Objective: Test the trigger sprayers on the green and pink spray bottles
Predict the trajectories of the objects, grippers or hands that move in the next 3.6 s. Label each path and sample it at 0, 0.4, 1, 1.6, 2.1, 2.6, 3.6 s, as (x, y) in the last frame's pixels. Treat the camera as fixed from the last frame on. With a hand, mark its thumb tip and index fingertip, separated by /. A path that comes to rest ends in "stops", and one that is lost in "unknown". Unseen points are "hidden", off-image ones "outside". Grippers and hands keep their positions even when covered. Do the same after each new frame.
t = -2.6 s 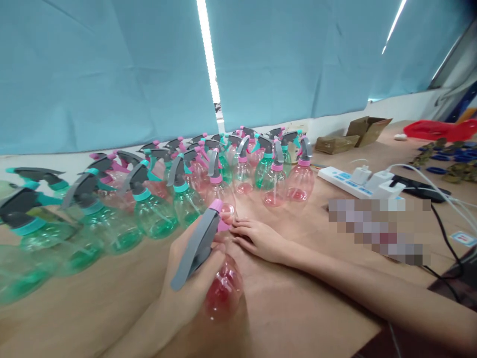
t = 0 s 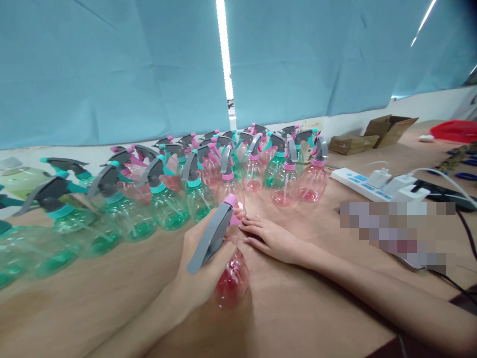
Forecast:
left hand: (232, 238)/(228, 238) (231, 236)/(231, 233) (230, 237)/(235, 217) (226, 237)/(218, 245) (231, 238)/(232, 239) (232, 235)/(228, 237) (234, 233)/(224, 240)

